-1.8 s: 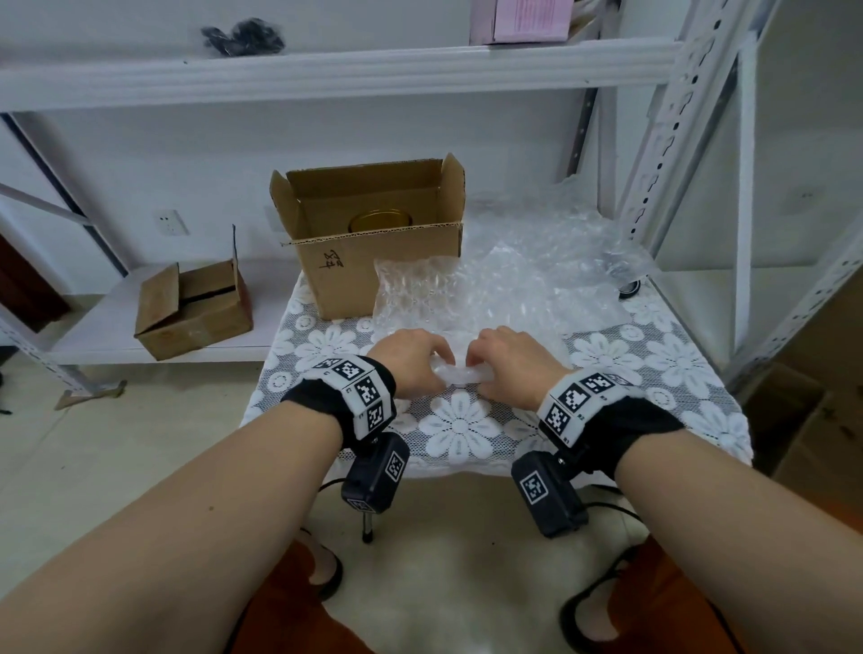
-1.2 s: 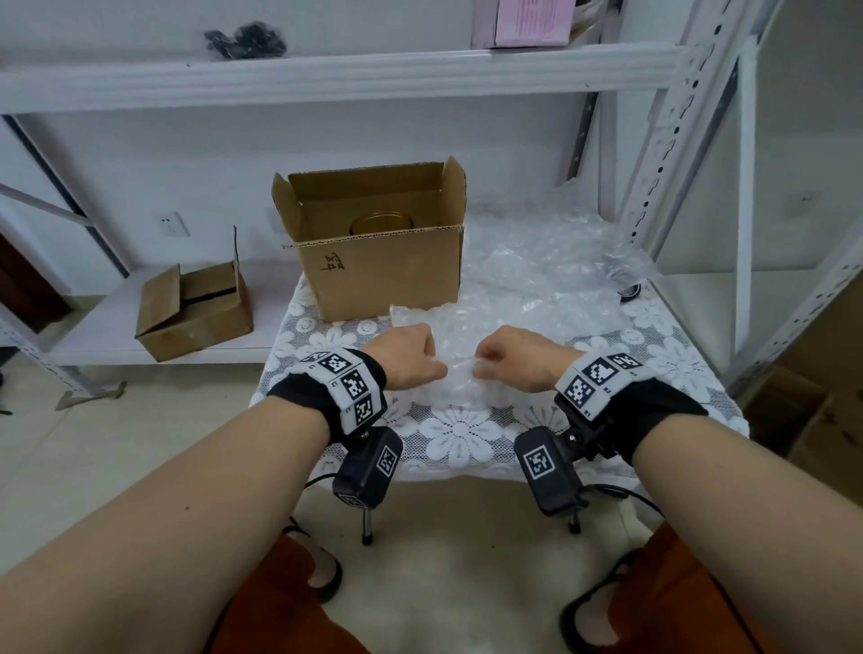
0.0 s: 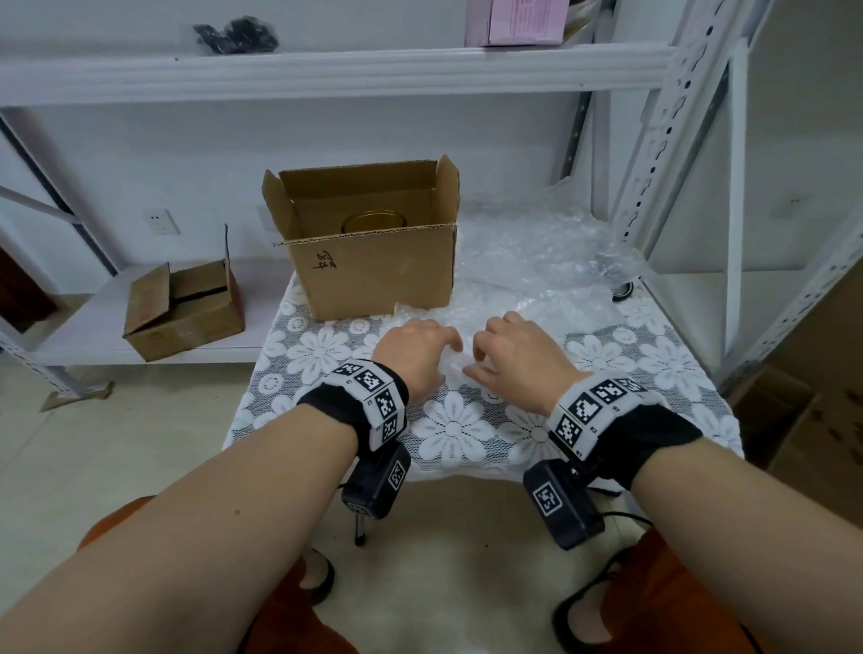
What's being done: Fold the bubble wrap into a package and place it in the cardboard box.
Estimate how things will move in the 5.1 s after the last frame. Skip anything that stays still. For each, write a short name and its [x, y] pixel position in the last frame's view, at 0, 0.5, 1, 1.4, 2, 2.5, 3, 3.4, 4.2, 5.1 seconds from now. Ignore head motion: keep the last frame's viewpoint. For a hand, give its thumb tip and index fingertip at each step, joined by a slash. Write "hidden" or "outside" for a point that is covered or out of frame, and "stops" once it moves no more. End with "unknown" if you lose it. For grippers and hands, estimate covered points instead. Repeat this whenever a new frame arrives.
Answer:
clear bubble wrap sheet: [461, 344] [453, 372] [460, 363] [450, 368] [460, 360] [444, 319] [415, 306] [403, 265] [375, 161] [305, 188]
left hand: [439, 366]/[462, 340] [433, 371]/[440, 355] [451, 365]/[448, 344] [420, 387]/[447, 342] [441, 366]/[448, 341] [442, 320]/[433, 304] [431, 274]/[413, 266] [401, 250]/[381, 218] [339, 195]/[331, 194] [313, 247]/[265, 185]
right hand: [463, 362]/[474, 351] [468, 375]/[461, 366] [477, 359]/[465, 340] [455, 373]/[470, 357] [491, 368]/[460, 312] [438, 324]/[439, 269] [407, 292]/[411, 238] [410, 212]/[376, 237] [358, 145]/[377, 108] [309, 190]/[293, 159]

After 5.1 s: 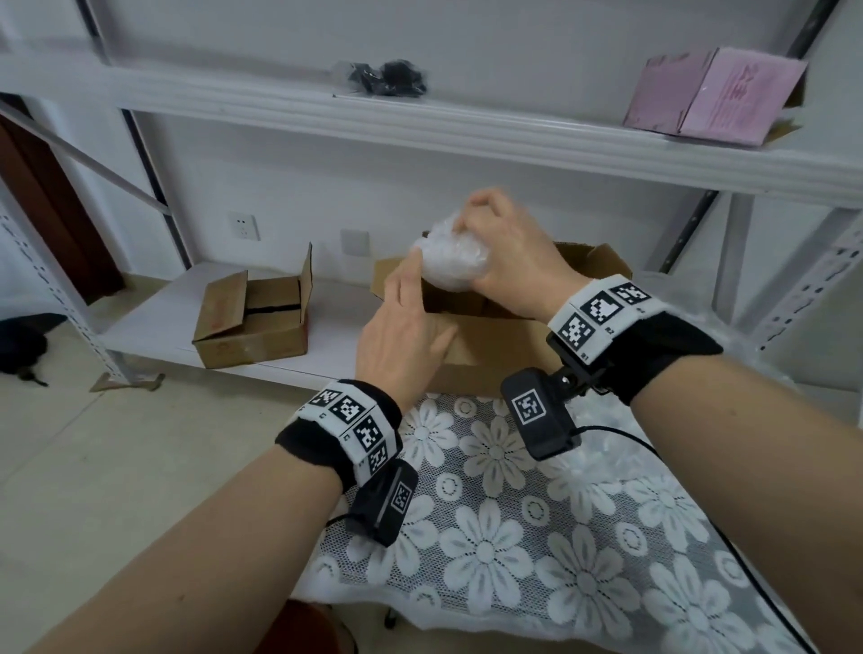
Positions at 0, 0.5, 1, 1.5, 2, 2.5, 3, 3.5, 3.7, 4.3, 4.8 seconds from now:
clear bubble wrap sheet: [450, 255] [458, 265] [460, 255] [457, 269] stops
clear bubble wrap sheet: [715, 337] [715, 337] [715, 337] [715, 337] [715, 337] [715, 337] [715, 337] [690, 394] [695, 389] [687, 382] [676, 387]
left hand: [453, 326]/[419, 251] [457, 312]/[436, 302] [455, 307]/[436, 260] [458, 304]/[449, 276] [459, 306]/[443, 305] [544, 326]/[540, 295] [647, 449]/[631, 401] [609, 492]/[616, 488] [627, 502]/[635, 503] [637, 506]/[632, 498] [641, 476]/[636, 448]
right hand: [466, 266]/[454, 228] [487, 285]/[460, 224] [465, 303]/[441, 297] [478, 299]/[467, 268] [478, 298]/[469, 311] [595, 317]/[576, 303] [680, 435]/[672, 403] [700, 496]/[686, 437] [700, 487]/[680, 416] [662, 431]/[656, 420] [735, 404]/[719, 395]

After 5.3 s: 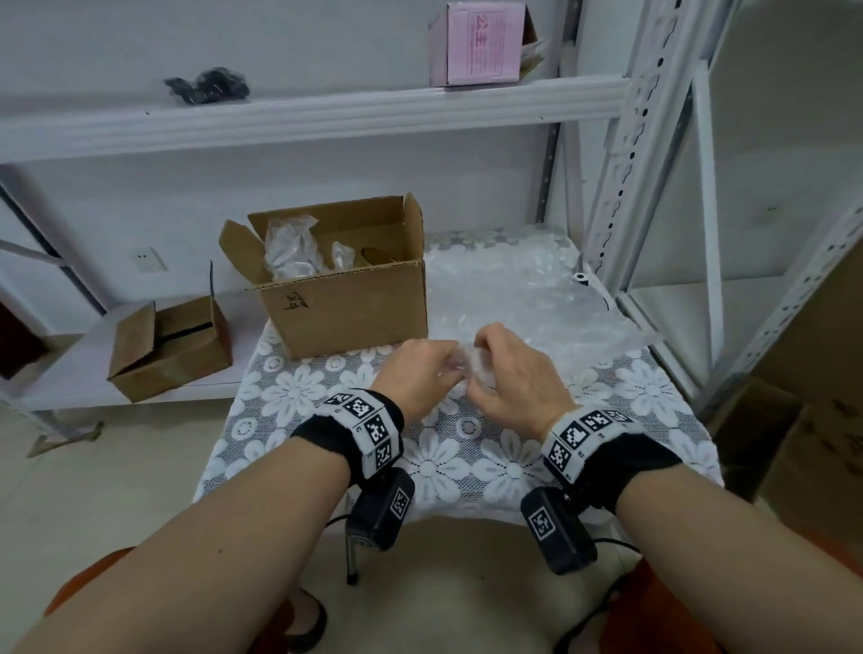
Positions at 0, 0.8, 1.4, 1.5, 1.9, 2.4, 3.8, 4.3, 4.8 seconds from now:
clear bubble wrap sheet: [519, 307] [489, 341] [501, 337] [501, 337] [501, 329] [500, 329] [497, 345] [500, 343] [490, 364]
left hand: [459, 369]/[464, 367] [421, 396]/[399, 412] [429, 385]/[434, 375] [449, 411]/[443, 395] [426, 435]/[439, 398] [422, 393]/[416, 394] [451, 427]/[463, 419] [441, 395]/[447, 400] [439, 385]/[450, 392]
right hand: [472, 375]/[474, 350] [499, 425]/[497, 419] [517, 405]/[531, 412] [517, 406]/[536, 413] [454, 417]/[473, 403] [508, 388]/[505, 402] [507, 399]/[500, 405] [511, 412]/[488, 406] [519, 399]/[508, 401]

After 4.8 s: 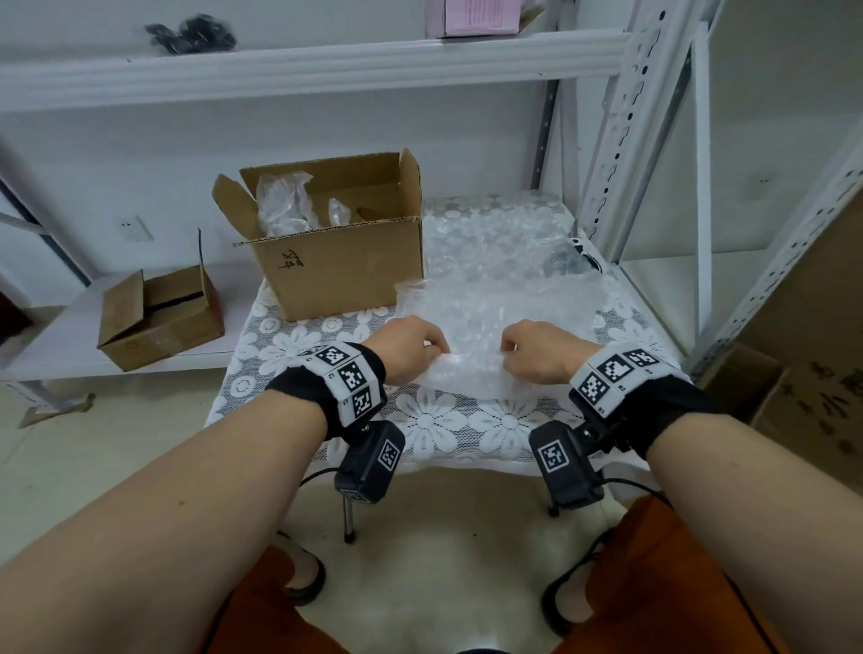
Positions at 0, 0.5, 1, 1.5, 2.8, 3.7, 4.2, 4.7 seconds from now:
clear bubble wrap sheet: [485, 324] [494, 322] [487, 319] [480, 332] [481, 351] [490, 345] [466, 313] [435, 299]
left hand: [437, 341]/[447, 349] [469, 382]/[479, 360] [453, 364]/[464, 360] [428, 362]/[451, 353] [451, 352]/[455, 347] [432, 343]/[437, 350] [441, 340]/[460, 287] [423, 264]/[442, 290]
right hand: [515, 355]/[504, 358] [517, 357]/[505, 357] [492, 391]/[495, 359] [515, 357]/[511, 370] [506, 358]/[501, 343] [544, 368]/[541, 342] [494, 312]/[499, 286] [454, 315]/[446, 273]

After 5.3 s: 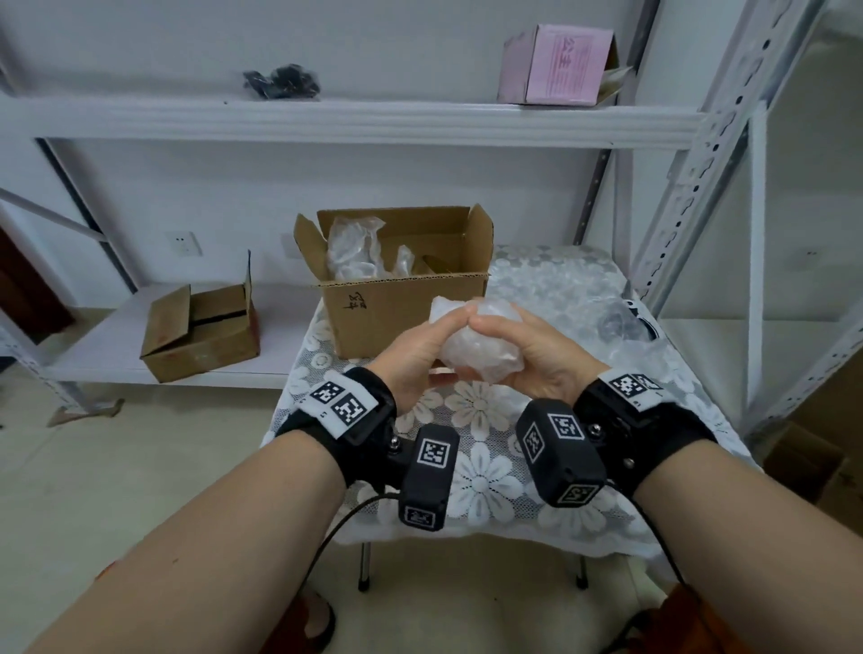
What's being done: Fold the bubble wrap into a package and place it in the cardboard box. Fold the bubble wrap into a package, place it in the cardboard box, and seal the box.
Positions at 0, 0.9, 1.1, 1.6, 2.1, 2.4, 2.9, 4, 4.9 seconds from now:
clear bubble wrap sheet: [477, 340] [467, 213] [456, 225] [439, 242] [436, 249] [440, 246] [445, 243] [462, 249] [462, 249]
clear bubble wrap sheet: [566, 310] [566, 310] [566, 310] [566, 310] [566, 310] [566, 310] [566, 310] [565, 341] [550, 359]
left hand: [478, 306]/[484, 326] [435, 285]/[450, 261] [446, 276]/[436, 267] [437, 270]/[394, 307] [430, 269]/[391, 308] [428, 272]/[394, 287] [427, 274]/[405, 280] [542, 445]/[541, 381] [489, 393]/[483, 407]
right hand: [464, 325]/[462, 310] [465, 223]/[489, 167] [453, 236]/[486, 184] [431, 240]/[450, 215] [429, 265]/[447, 228] [450, 265]/[452, 268] [451, 271]/[449, 279] [601, 405]/[583, 376] [595, 405]/[600, 417]

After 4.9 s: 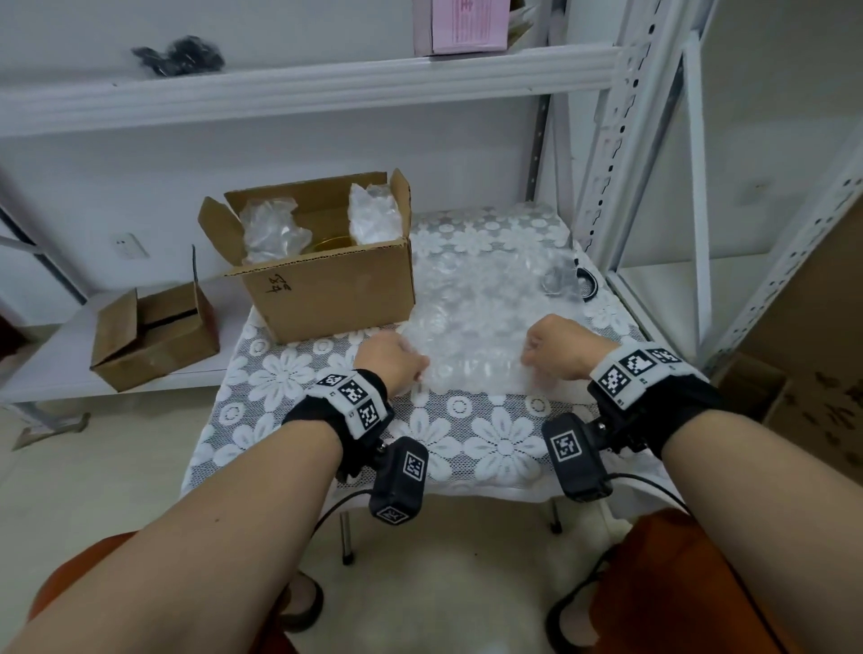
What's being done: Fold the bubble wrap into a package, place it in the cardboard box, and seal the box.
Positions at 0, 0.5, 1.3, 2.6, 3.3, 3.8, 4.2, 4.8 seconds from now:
clear bubble wrap sheet: [485, 317] [494, 317] [495, 313] [496, 325] [496, 325] [491, 338] [488, 351] [492, 356]
left hand: [425, 358]/[418, 372] [452, 367]/[459, 362] [445, 371]/[467, 359] [466, 389]/[485, 366] [461, 376]/[475, 357] [468, 371]/[463, 371] [464, 364]/[467, 354] [470, 392]/[482, 361]
right hand: [528, 356]/[533, 368] [530, 366]/[530, 369] [511, 377]/[491, 362] [508, 367]/[502, 368] [501, 381]/[493, 356] [503, 368]/[502, 363] [510, 369]/[507, 376] [519, 353]/[508, 339]

